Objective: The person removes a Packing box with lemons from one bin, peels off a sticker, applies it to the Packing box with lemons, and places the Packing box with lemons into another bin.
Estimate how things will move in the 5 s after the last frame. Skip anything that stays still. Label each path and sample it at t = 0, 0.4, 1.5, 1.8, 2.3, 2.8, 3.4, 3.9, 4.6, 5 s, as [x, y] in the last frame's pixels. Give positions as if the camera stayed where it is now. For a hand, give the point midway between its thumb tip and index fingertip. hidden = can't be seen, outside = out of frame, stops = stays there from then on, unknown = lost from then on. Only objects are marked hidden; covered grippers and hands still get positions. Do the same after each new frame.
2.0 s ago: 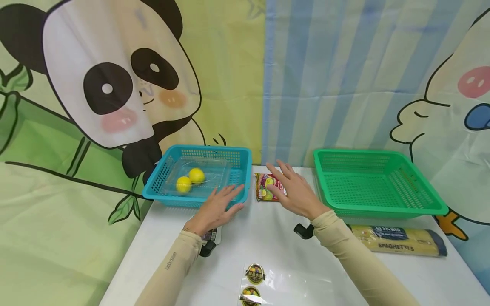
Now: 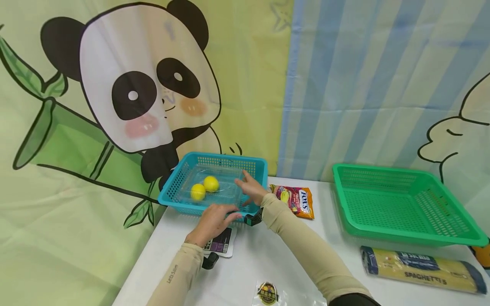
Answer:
clear plastic box with lemons: [212, 184] [212, 183] [214, 183] [215, 179] [224, 167] [246, 160] [280, 166] [298, 184] [303, 213] [302, 222]
right hand: [237, 175] [234, 177] [238, 179] [239, 174] [251, 162] [277, 155] [313, 161] [332, 179] [339, 213] [338, 224]

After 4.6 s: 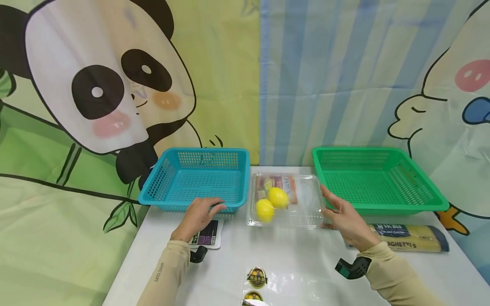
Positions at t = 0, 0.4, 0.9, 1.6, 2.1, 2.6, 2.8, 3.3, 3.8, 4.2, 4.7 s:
clear plastic box with lemons: [286, 200] [285, 208] [286, 222] stops
clear sticker backing sheet: [289, 289] [289, 289] [289, 289] [289, 289] [289, 289] [289, 289] [289, 289] [288, 302] [289, 305] [287, 304] [287, 301]
left hand: [223, 206] [223, 206] [223, 206] [224, 205] [236, 236] [248, 264] [251, 264] [254, 273] [255, 274] [255, 271] [253, 269]
right hand: [320, 197] [319, 207] [319, 219] [324, 219] [295, 238] [273, 271] [271, 275] [272, 275] [262, 274] stops

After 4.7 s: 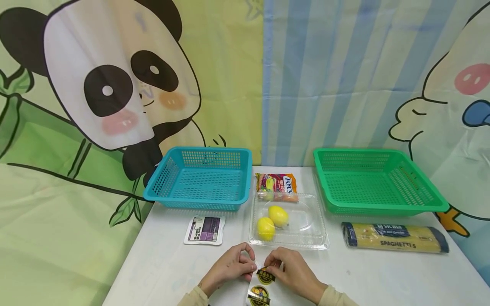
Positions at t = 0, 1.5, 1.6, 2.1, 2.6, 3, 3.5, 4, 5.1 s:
round black and gold sticker: [266, 275] [274, 238] [274, 238] [276, 218] [286, 206] [286, 207] [287, 210] [286, 213] hidden
clear sticker backing sheet: [286, 294] [291, 285] stops
left hand: [254, 265] [265, 236] [265, 235] [267, 218] [276, 207] [276, 210] [276, 212] [275, 216] [284, 221]
right hand: [264, 271] [274, 234] [274, 233] [284, 224] [293, 209] [294, 210] [294, 212] [293, 214] [284, 222]

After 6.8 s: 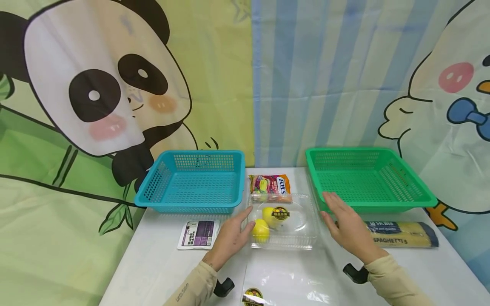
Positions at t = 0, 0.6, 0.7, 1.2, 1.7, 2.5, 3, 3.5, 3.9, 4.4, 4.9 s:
clear plastic box with lemons: [283, 221] [285, 221] [284, 221] [285, 220] [285, 218] [296, 211] [306, 183] [326, 165] [349, 160] [363, 166] [362, 172]
round black and gold sticker: [280, 213] [281, 213] [280, 214] [281, 214] [280, 211] [289, 205] [298, 177] [317, 157] [341, 153] [358, 159] [359, 166]
left hand: [251, 214] [251, 215] [251, 215] [252, 217] [250, 218] [256, 212] [266, 187] [286, 165] [310, 160] [328, 166] [333, 173]
right hand: [322, 205] [359, 208] [361, 208] stops

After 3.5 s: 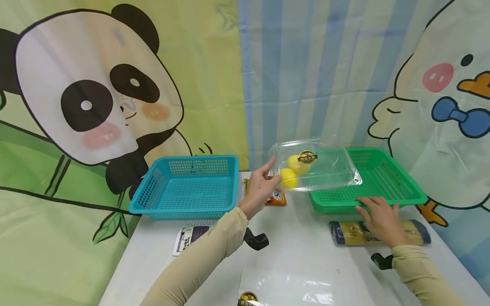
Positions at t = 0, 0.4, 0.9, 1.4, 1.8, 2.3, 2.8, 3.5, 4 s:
clear plastic box with lemons: [315, 165] [338, 160] [352, 165] [353, 171] [354, 173] [353, 177] stops
round black and gold sticker: [307, 157] [330, 153] [347, 158] [350, 165] [352, 168] [350, 173] stops
left hand: [277, 166] [301, 161] [318, 166] [324, 173] [328, 174] [328, 177] [329, 180] [327, 180] [326, 171]

